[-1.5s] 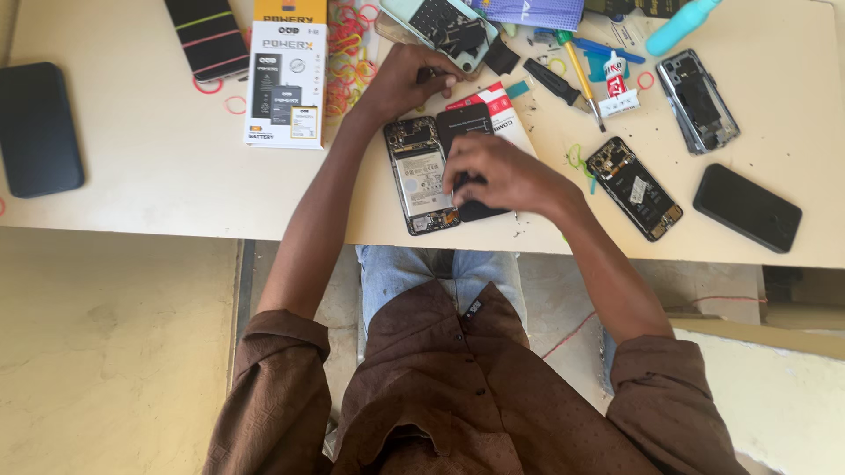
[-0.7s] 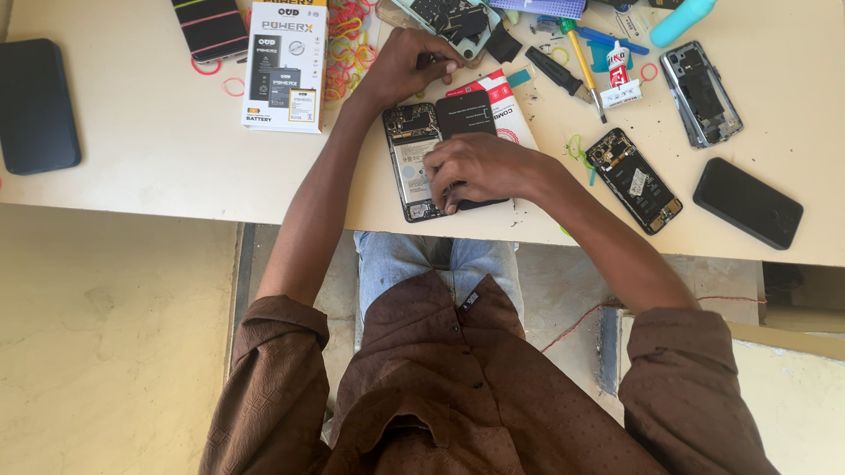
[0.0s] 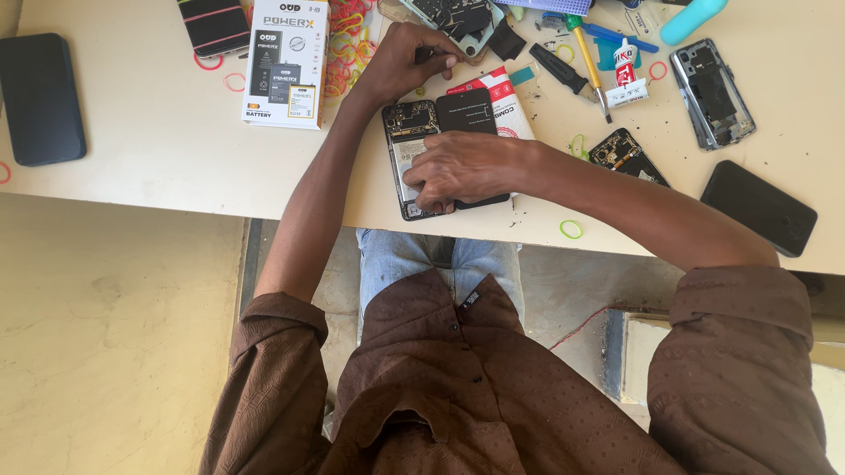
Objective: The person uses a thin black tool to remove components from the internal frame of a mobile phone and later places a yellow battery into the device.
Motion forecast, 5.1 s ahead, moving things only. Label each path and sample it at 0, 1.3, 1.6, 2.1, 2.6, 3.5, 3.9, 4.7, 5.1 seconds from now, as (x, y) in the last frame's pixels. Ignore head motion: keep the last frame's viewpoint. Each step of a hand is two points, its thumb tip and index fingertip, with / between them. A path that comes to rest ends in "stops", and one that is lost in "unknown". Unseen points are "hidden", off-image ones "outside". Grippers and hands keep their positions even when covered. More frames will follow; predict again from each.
opened phone frame: (413, 158) (427, 164) (427, 164) (427, 164) (427, 164) (427, 164) (427, 164) (419, 151) (459, 129)
black replacement screen: (470, 129) (474, 143) (501, 136) (520, 133) (545, 126) (525, 70) (559, 71) (584, 69) (584, 69)
red and white box: (506, 111) (506, 111) (506, 111) (555, 123) (541, 134) (519, 78) (558, 79) (589, 76) (589, 76)
left hand: (453, 61)/(463, 57) (458, 62)/(466, 56) (463, 78)/(471, 60) (476, 127)/(501, 74) (504, 108)/(517, 63) (506, 62)/(495, 5) (459, 30)/(455, 12) (449, 11)/outside outside
right hand: (440, 208)/(442, 206) (484, 223)/(461, 180) (501, 206)/(494, 176) (514, 143)/(562, 83) (551, 128)/(563, 86) (538, 78)/(541, 52) (570, 72)/(581, 48) (415, 195)/(456, 112) (464, 160)/(479, 92)

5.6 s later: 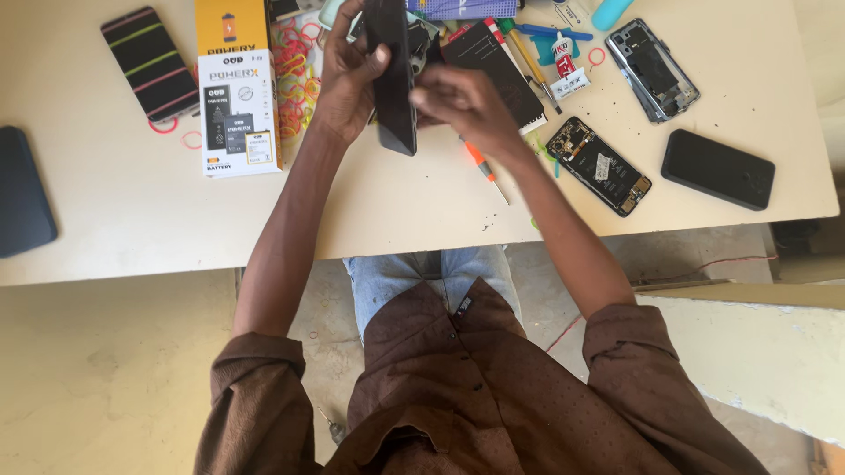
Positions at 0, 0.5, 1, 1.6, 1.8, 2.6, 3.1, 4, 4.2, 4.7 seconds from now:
opened phone frame: (392, 79) (405, 93) (408, 98) (410, 114) (408, 115) stops
cracked screen with yellow back: (391, 79) (405, 93) (408, 99) (410, 114) (409, 116) (408, 119) stops
black utility knife: hidden hidden hidden (532, 72) (548, 51) (500, 40) (491, 46) (480, 23) stops
left hand: (391, 52)/(372, 1) (412, 71)/(404, 29) (418, 60)/(405, 58) (436, 87)/(421, 53) (436, 89)/(430, 54) (430, 103)/(423, 52) (435, 105)/(426, 55) (441, 105)/(427, 70) (441, 106)/(427, 75) (384, 50)/(428, 78)
right hand: (418, 102)/(414, 100) (542, 74)/(529, 61) (532, 87)/(530, 78) (538, 87)/(541, 69) (562, 66)/(564, 54) (450, 57)/(476, 30) (445, 66)/(469, 38) (446, 70)/(462, 32) (445, 73)/(462, 32) (447, 79)/(459, 26)

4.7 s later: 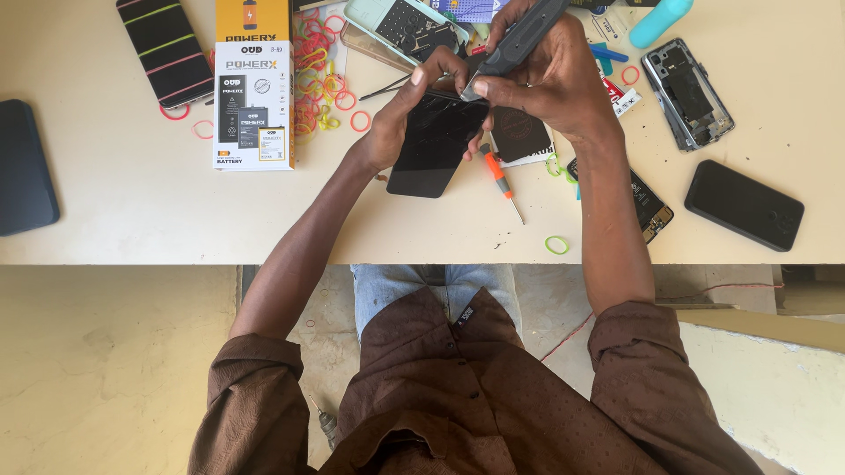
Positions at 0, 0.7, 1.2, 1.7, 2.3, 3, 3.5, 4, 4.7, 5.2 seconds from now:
opened phone frame: (434, 142) (432, 139) (429, 129) (418, 114) (403, 103) (377, 87) (362, 78) (381, 90) (387, 105) (402, 111)
cracked screen with yellow back: (434, 142) (432, 139) (429, 129) (418, 114) (403, 103) (434, 123) (435, 120) (462, 79) (429, 77) (481, 66)
black utility knife: (518, 42) (509, 49) (562, 14) (577, 27) (594, 43) stops
left hand: (413, 64)/(457, 92) (406, 68)/(448, 84) (403, 42)/(442, 61) (372, 31)/(427, 35) (329, 33)/(387, 19) (294, 35)/(351, 5) (284, 58)/(348, 13) (300, 32)/(376, 15) (406, 66)/(407, 40) (400, 55)/(403, 13)
right hand: (477, 94)/(495, 37) (468, 104)/(484, 53) (544, 33)/(560, 20) (540, 43)/(546, 28) (418, 117)/(431, 86) (444, 131)/(449, 118) (446, 124)/(455, 108) (479, 78)/(501, 82) (477, 70)/(472, 60) (515, 43)/(524, 21)

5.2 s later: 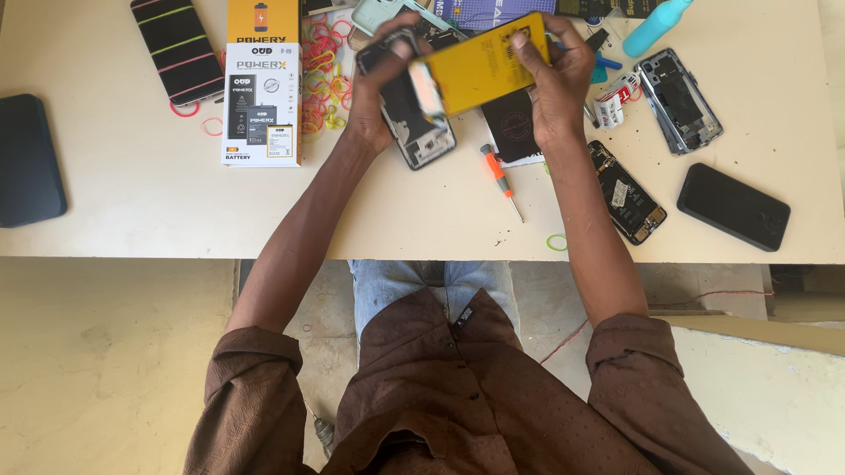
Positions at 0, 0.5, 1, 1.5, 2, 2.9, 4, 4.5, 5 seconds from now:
opened phone frame: (408, 106) (431, 123) (428, 115) (426, 114) (423, 113) (424, 110) (421, 104) (416, 98) (413, 96)
black replacement screen: (512, 129) (512, 129) (512, 129) (512, 129) (512, 129) (512, 129) (525, 97) (528, 103) (491, 75)
red and white box: (516, 145) (516, 145) (516, 145) (516, 145) (516, 145) (516, 145) (525, 117) (524, 114) (494, 89)
cracked screen with yellow back: (483, 66) (501, 58) (475, 47) (473, 46) (471, 46) (471, 43) (457, 42) (448, 36) (444, 31)
left hand: (408, 52)/(411, 13) (451, 98)/(447, 37) (444, 90)/(429, 24) (443, 93)/(434, 28) (439, 90)/(433, 29) (439, 85)/(437, 29) (428, 78)/(419, 22) (421, 70)/(410, 14) (419, 62)/(408, 7)
right hand: (516, 45)/(524, 24) (550, 30)/(529, 30) (514, 42)/(495, 31) (509, 45)/(490, 34) (508, 47)/(491, 37) (507, 48)/(490, 42) (498, 121)/(530, 63) (506, 123)/(530, 74) (449, 48)/(463, 12)

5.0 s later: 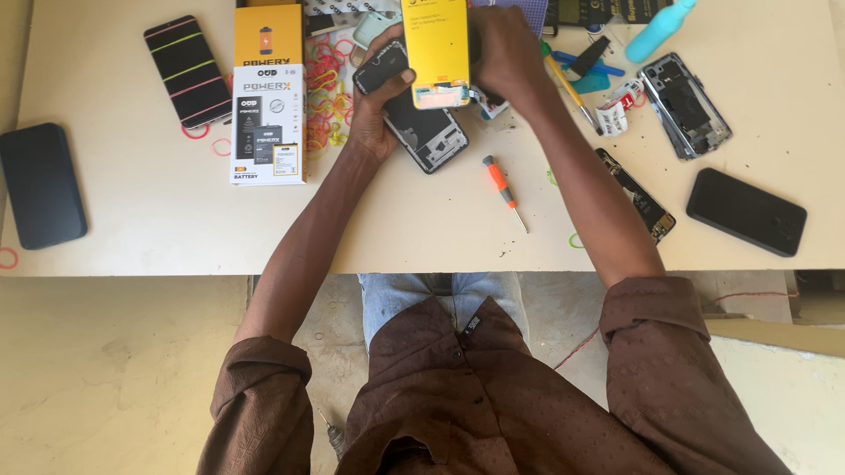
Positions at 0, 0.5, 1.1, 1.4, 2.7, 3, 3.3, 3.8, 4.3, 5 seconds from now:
opened phone frame: (411, 111) (419, 112) (427, 137) (435, 140) (453, 139) (446, 140) (442, 129) (462, 149) (462, 166) (479, 193)
black replacement screen: (486, 87) (465, 52) stops
red and white box: (490, 100) (462, 61) stops
cracked screen with yellow back: (437, 47) (451, 53) (533, 39) (533, 46) (545, 55) (544, 63) stops
black tweezers: hidden hidden (370, 118) (370, 118) (370, 118) (370, 118) (370, 118) (370, 118) (370, 118) (386, 107)
left hand: (414, 78)/(402, 26) (426, 84)/(415, 34) (434, 77)/(446, 73) (431, 70)/(434, 89) (423, 68)/(446, 77) (444, 90)/(444, 72) (424, 79)/(428, 61) (436, 108)/(461, 87) (460, 114)/(458, 108) (479, 162)/(476, 132)
right hand: (445, 63)/(458, 27) (491, 55)/(482, 52) (554, 36)/(549, 31) (556, 47)/(556, 39) (568, 61)/(580, 45) (575, 47)/(574, 28) (599, 19)/(596, 27) (605, 98)/(608, 81) (591, 104)/(601, 92) (413, 105)/(410, 88)

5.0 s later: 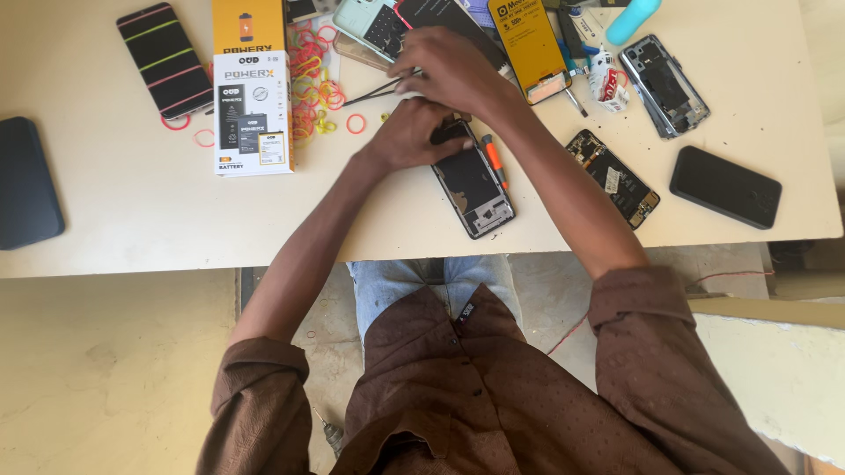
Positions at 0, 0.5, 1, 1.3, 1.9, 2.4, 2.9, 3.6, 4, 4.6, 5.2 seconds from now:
opened phone frame: (470, 179) (454, 168) (455, 156) (449, 155) (448, 157) (449, 157) (449, 160) (446, 162) (451, 160) (468, 147) (468, 147)
black tweezers: (376, 91) (468, 40) (479, 103) (470, 121) (465, 127) (467, 125) (468, 121) (464, 127) (462, 133) (454, 145) (445, 164)
left hand: (469, 148)/(467, 118) (411, 174)/(437, 112) (393, 137)/(408, 101) (406, 132)/(420, 106) (407, 139)/(426, 110) (405, 140)/(424, 112) (408, 147)/(417, 116) (409, 144)/(416, 116) (413, 153)/(427, 116) (415, 154)/(416, 115) (414, 152)/(429, 107)
right hand: (403, 89)/(400, 72) (468, 34)/(471, 24) (447, 117)/(452, 104) (444, 121)/(444, 113) (436, 128)/(441, 122) (433, 127)/(441, 126) (434, 125)/(442, 122) (433, 126)/(440, 125) (434, 133)/(438, 126) (433, 142)/(435, 136) (428, 150)/(422, 136)

